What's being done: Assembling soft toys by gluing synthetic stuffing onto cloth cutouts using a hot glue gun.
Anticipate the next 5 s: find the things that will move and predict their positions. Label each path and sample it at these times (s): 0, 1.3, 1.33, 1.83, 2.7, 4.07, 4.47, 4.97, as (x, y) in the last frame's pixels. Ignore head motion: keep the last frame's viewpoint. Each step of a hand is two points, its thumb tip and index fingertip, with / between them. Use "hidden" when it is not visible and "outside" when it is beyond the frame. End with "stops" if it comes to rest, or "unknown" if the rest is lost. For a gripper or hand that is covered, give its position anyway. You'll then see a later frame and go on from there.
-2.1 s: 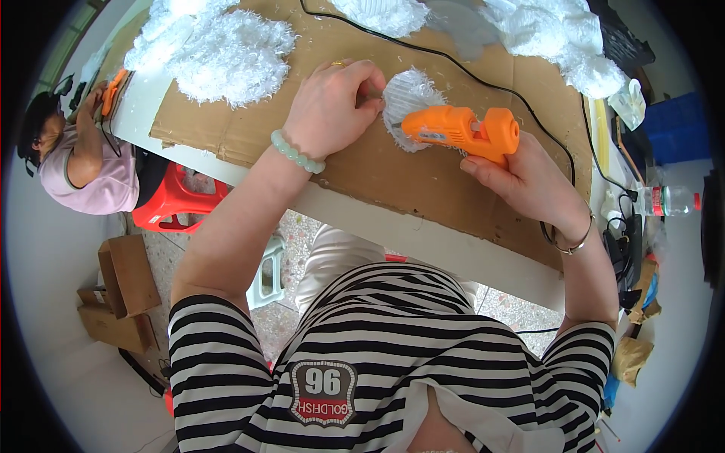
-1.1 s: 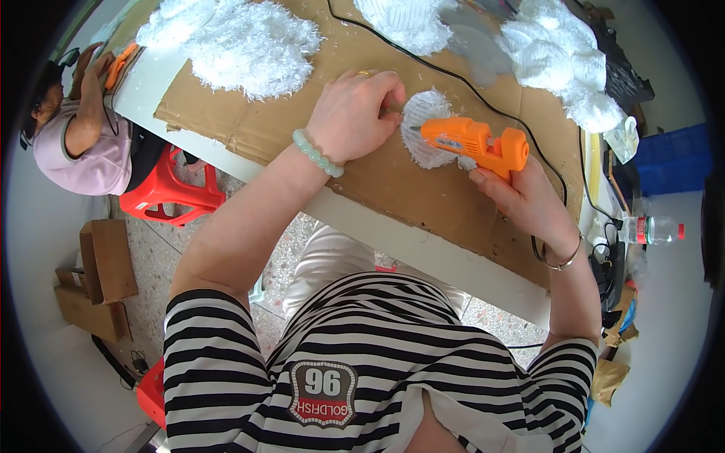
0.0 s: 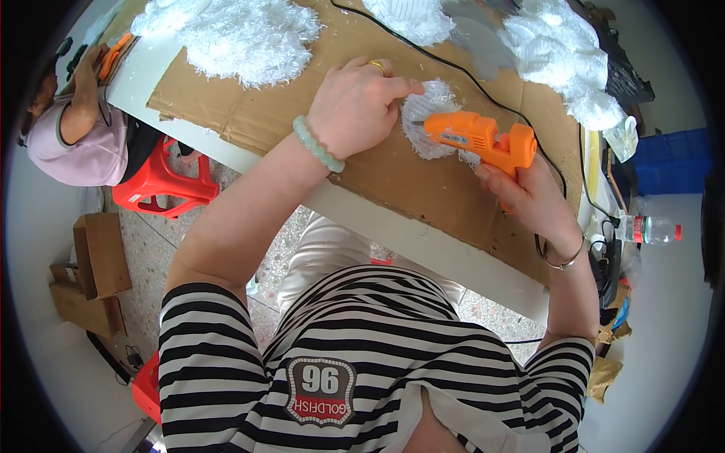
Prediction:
orange hot glue gun: (485, 137) (484, 116) (484, 115) (480, 121) (481, 122) (490, 114) (485, 116) (486, 124)
left hand: (390, 99)/(409, 97) (390, 93)/(402, 93) (389, 93)/(401, 93) (388, 93)/(398, 91) (390, 91)/(403, 90) (391, 92)/(402, 93) (392, 91)/(403, 92) (398, 77)/(398, 66)
right hand: (483, 176)/(485, 162) (478, 148)/(480, 137) (478, 148)/(479, 136) (477, 157)/(481, 150) (481, 156)/(482, 139) (485, 140)/(487, 139) (481, 147)/(482, 136) (478, 154)/(478, 153)

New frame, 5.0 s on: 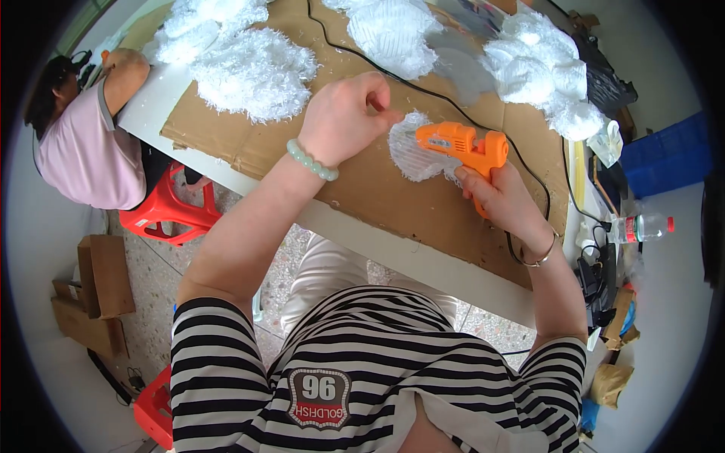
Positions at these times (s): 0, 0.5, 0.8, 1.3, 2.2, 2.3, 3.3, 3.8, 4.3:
orange hot glue gun: (467, 147) (493, 152) (501, 147) (497, 119) (490, 121) (490, 121) (476, 120) stops
left hand: (385, 111)/(385, 101) (397, 105)/(415, 91) (389, 118)/(411, 105) (368, 129)/(386, 105) (375, 127)/(402, 98) (369, 129)/(396, 99) (381, 147)/(388, 111) (391, 137)/(416, 122) (371, 123)/(398, 104)
right hand: (461, 175)/(462, 175) (484, 175)/(481, 182) (492, 166)/(486, 176) (486, 128)/(469, 137) (478, 132)/(460, 138) (478, 132)/(460, 138) (463, 137)/(448, 143) (456, 138)/(446, 143) (457, 141)/(447, 148)

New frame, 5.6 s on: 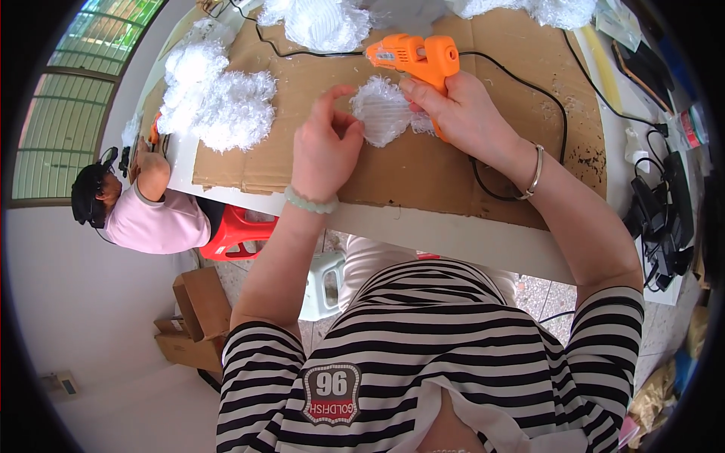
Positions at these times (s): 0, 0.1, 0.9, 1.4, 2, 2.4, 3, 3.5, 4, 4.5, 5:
orange hot glue gun: (417, 59) (417, 57) (390, 75) (400, 64) (405, 60) (405, 60) (415, 71) (411, 75) (430, 62) (427, 106) (424, 107)
left hand: (356, 126)/(349, 93) (354, 122)/(343, 91) (360, 115)/(344, 102) (348, 127)/(348, 110) (367, 152)/(381, 139) (366, 127)/(368, 118) (372, 121)/(352, 94) (351, 113)/(339, 95) (359, 131)/(350, 105) (353, 125)/(349, 105) (353, 121)/(348, 104)
right hand: (404, 86)/(413, 92) (404, 83)/(410, 89) (392, 106)/(397, 85) (399, 96)/(400, 92) (399, 91)/(403, 92) (400, 92)/(405, 92) (400, 108)/(400, 93) (390, 105)/(394, 103) (427, 91)/(422, 91) (428, 131)/(437, 139) (426, 133)/(447, 151)

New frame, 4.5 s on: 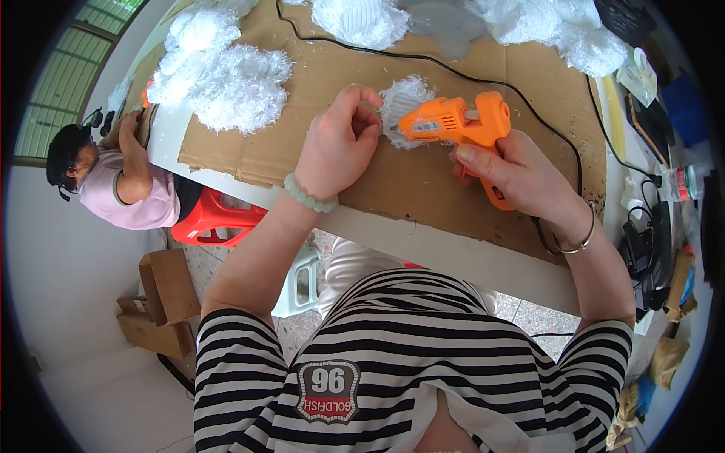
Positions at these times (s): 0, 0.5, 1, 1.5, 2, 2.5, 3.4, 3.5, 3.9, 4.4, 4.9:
orange hot glue gun: (459, 125) (454, 124) (466, 132) (499, 118) (492, 82) stops
left hand: (372, 127)/(373, 106) (372, 123)/(372, 104) (374, 119)/(371, 100) (372, 119)/(368, 99) (390, 121)/(394, 103) (368, 138)/(379, 127) (386, 87)/(387, 81) (366, 96)/(365, 87) (378, 124)/(376, 108) (394, 110)/(395, 92) (397, 117)/(404, 98)
right hand: (459, 152)/(459, 158) (454, 152)/(466, 172) (464, 160)/(486, 186) (495, 149)/(495, 164) (483, 99)/(468, 113) (484, 95)/(467, 112) (479, 100)/(465, 115) stops

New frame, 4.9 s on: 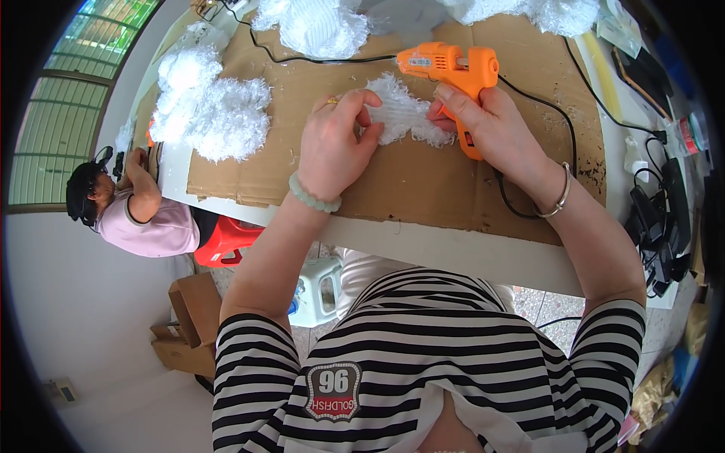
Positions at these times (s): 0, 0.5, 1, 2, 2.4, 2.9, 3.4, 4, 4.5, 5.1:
orange hot glue gun: (452, 69) (451, 68) (453, 69) (462, 65) (471, 62) (470, 62) (471, 63) (466, 63) (473, 57) (534, 27)
left hand: (371, 122)/(371, 103) (364, 137)/(369, 129) (361, 143)/(365, 128) (358, 89)/(379, 70) (358, 79)/(381, 64) (344, 84)/(366, 69) (343, 93)/(369, 76) (343, 95)/(364, 78) (313, 60)/(317, 38) (391, 80)/(391, 69)
right hand: (439, 91)/(435, 105) (440, 86)/(441, 111) (440, 90)/(434, 104) (451, 80)/(439, 92) (460, 72)/(444, 85) (459, 72)/(445, 83) (460, 71)/(445, 86) (457, 74)/(443, 83) (462, 68)/(443, 80) (524, 29)/(497, 35)

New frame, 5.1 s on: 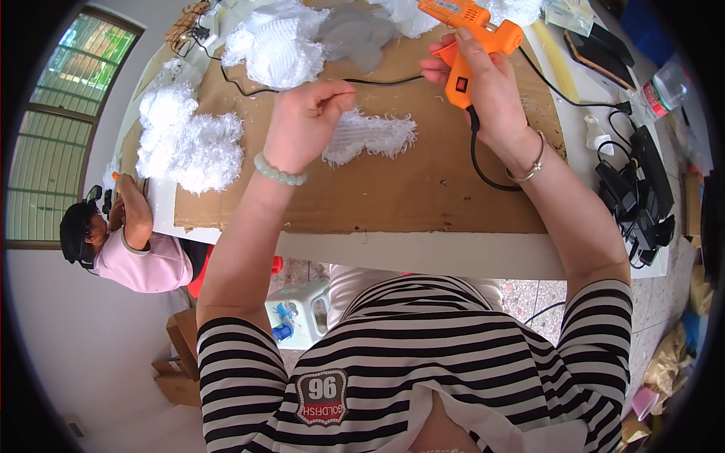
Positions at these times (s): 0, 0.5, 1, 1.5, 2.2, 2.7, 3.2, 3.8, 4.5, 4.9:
orange hot glue gun: (472, 27) (467, 35) (464, 43) (457, 44) (441, 51) (434, 54) stops
white fluffy cloth cutout: (367, 136) (370, 141) (256, 125) (189, 156) stops
left hand: (347, 101)/(346, 91) (382, 143)/(377, 118) (264, 98)/(260, 105) (177, 120)/(168, 106) (271, 72)/(280, 63) (307, 79)/(315, 73) (318, 92)/(320, 85) (205, 142)/(196, 127) (273, 85)/(269, 68) (253, 53)/(251, 56)
right hand: (462, 31)/(439, 42) (457, 40)/(441, 50) (455, 47)/(439, 58) (453, 50)/(437, 60) (436, 65)/(422, 73) (426, 67)/(415, 75) stops

